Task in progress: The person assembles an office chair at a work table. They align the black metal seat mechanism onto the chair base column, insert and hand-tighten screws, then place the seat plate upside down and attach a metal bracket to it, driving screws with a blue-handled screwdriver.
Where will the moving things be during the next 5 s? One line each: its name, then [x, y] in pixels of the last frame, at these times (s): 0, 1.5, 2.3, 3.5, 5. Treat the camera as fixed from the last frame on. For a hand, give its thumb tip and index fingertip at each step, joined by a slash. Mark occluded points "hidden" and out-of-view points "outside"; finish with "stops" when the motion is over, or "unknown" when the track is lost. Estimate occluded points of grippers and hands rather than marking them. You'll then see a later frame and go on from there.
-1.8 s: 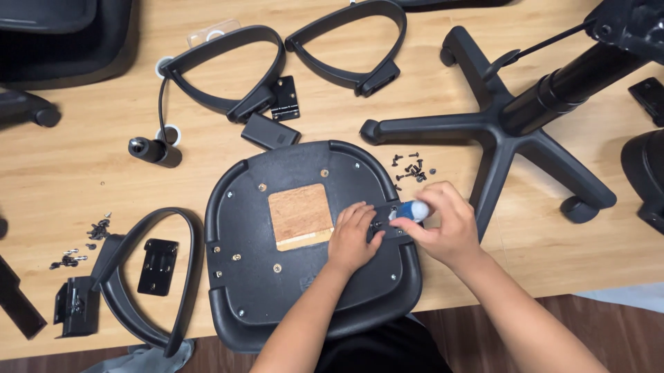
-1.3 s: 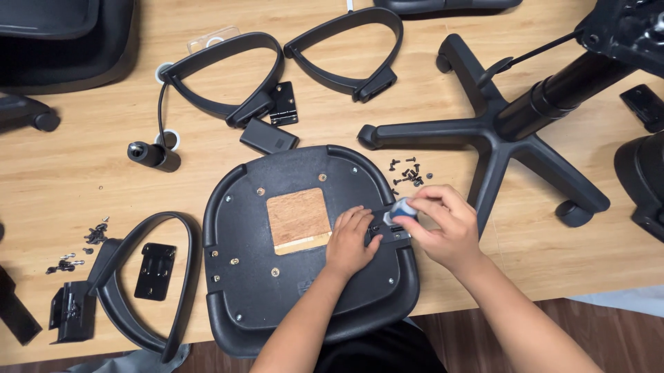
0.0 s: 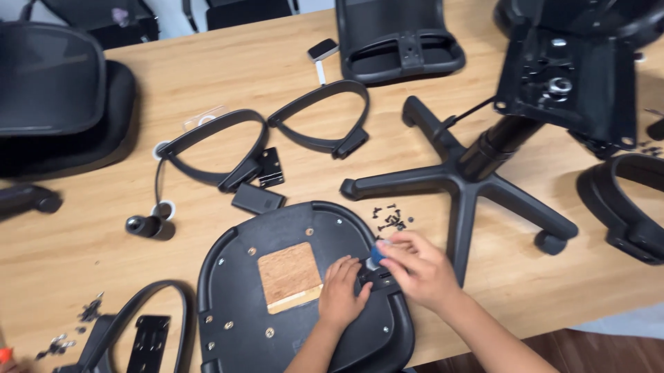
blue and white screwdriver: [378, 254] [375, 255] [389, 262] [367, 250] [381, 258]
right hand: [383, 263]/[380, 244] [386, 257]/[390, 247] [373, 267]/[400, 255] [376, 260]/[369, 237] [374, 261]/[395, 245]

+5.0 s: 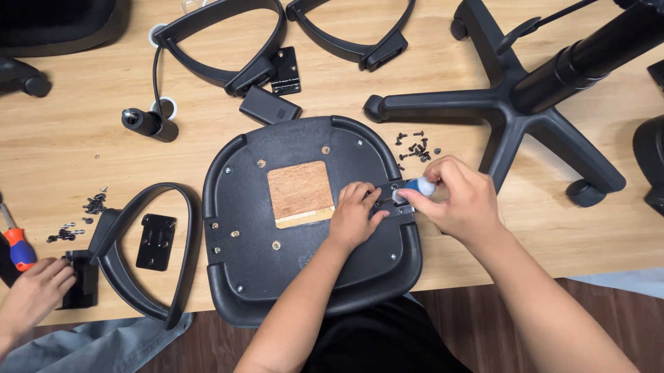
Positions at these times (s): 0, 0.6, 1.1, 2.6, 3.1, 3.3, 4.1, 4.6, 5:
blue and white screwdriver: [413, 190] [409, 197] [405, 197] [488, 171] [491, 144] [478, 139] [412, 141] [428, 180] [421, 189]
left hand: [385, 216]/[378, 191] [386, 217]/[379, 191] [388, 224]/[378, 183] [394, 224]/[376, 188] [396, 225]/[375, 186] [395, 222]/[376, 186] [395, 218]/[377, 185] [394, 210]/[378, 181] [405, 211]/[391, 180]
right hand: [405, 192]/[432, 178] [399, 211]/[398, 180] [399, 212]/[397, 186] [473, 163]/[499, 143] [478, 136]/[501, 119] [465, 136]/[471, 118] [407, 152]/[411, 137] [406, 172]/[413, 158] [399, 182]/[404, 170]

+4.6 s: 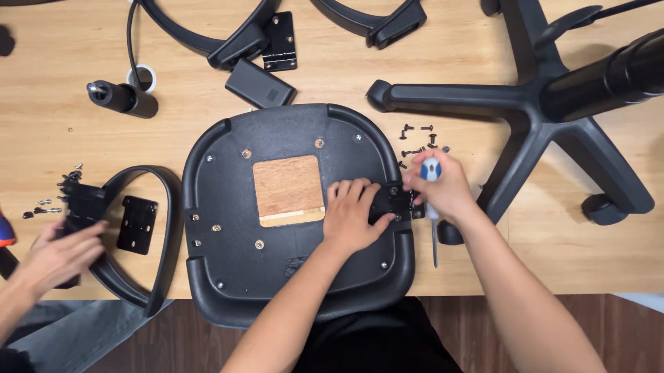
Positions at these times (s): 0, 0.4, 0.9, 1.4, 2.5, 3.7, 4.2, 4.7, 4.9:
blue and white screwdriver: [432, 186] [423, 194] [418, 191] [455, 169] [432, 183] [433, 177] [427, 182] [425, 186] [425, 187]
left hand: [391, 218]/[377, 185] [402, 220]/[391, 185] [401, 223]/[387, 187] [396, 197]/[396, 188] [397, 196]/[398, 186] [432, 199]/[436, 158] [425, 200]/[428, 165] [417, 200]/[423, 171] [425, 200]/[431, 167]
right hand: [408, 176]/[417, 161] [400, 184]/[406, 171] [392, 186]/[408, 177] [449, 163]/[470, 122] [411, 182]/[457, 162] [424, 183]/[451, 173] [412, 188]/[444, 167] [408, 198]/[444, 177] [422, 206]/[425, 177]

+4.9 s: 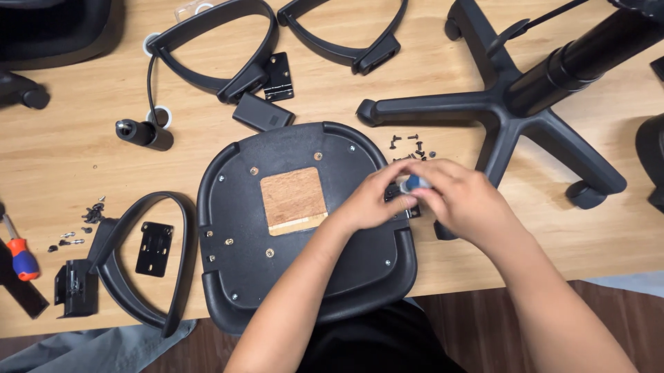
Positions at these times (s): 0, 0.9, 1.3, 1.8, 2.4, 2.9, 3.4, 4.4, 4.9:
blue and white screwdriver: [413, 184] [419, 184] [419, 181] [417, 178] [419, 178] [415, 175] [413, 176] [413, 174] [394, 167]
left hand: [416, 199]/[417, 169] [426, 200]/[424, 167] [425, 202]/[424, 162] [425, 197]/[424, 164] [422, 192]/[417, 150] [415, 192]/[416, 165] [414, 192]/[415, 170] [412, 188]/[413, 167] [402, 184]/[400, 164]
right hand: [410, 197]/[410, 172] [410, 190]/[424, 171] [411, 188]/[429, 172] [415, 177]/[441, 164] [422, 190]/[418, 169] [414, 187]/[427, 174] [415, 188]/[416, 164] [413, 187]/[413, 156] [453, 130]/[443, 129]

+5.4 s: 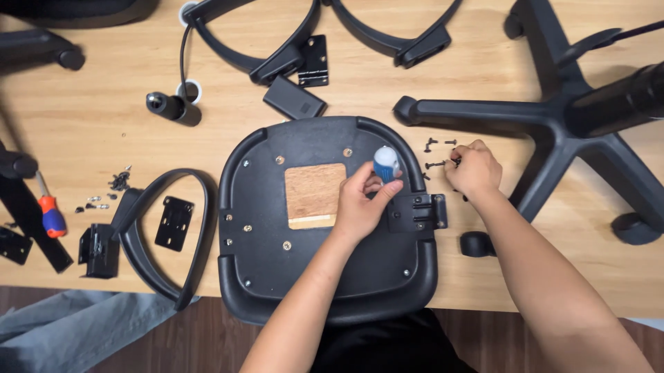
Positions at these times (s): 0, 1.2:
blue and white screwdriver: [385, 168] [404, 170]
small black screw: [455, 162] [417, 215]
left hand: [399, 183]/[394, 170] [415, 187]/[411, 174]
right hand: [449, 163]/[454, 159] [419, 220]/[423, 212]

